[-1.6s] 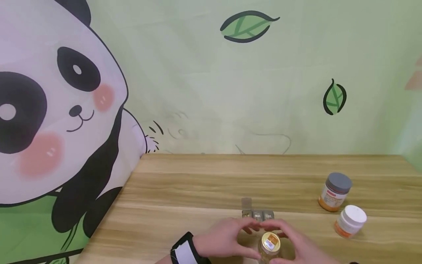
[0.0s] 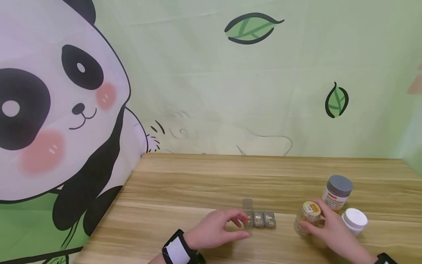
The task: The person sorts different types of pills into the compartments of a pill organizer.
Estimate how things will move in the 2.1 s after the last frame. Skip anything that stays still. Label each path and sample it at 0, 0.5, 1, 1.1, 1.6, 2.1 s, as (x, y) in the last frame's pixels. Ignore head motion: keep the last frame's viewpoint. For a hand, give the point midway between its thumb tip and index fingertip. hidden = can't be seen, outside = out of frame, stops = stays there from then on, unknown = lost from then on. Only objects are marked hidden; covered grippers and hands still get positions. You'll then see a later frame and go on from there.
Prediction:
clear pill bottle with gold lid: (308, 218) (307, 207) stops
left hand: (244, 220) (243, 220) (236, 199) (236, 196) (243, 199) (244, 215)
right hand: (292, 206) (292, 195) (255, 207) (250, 210) stops

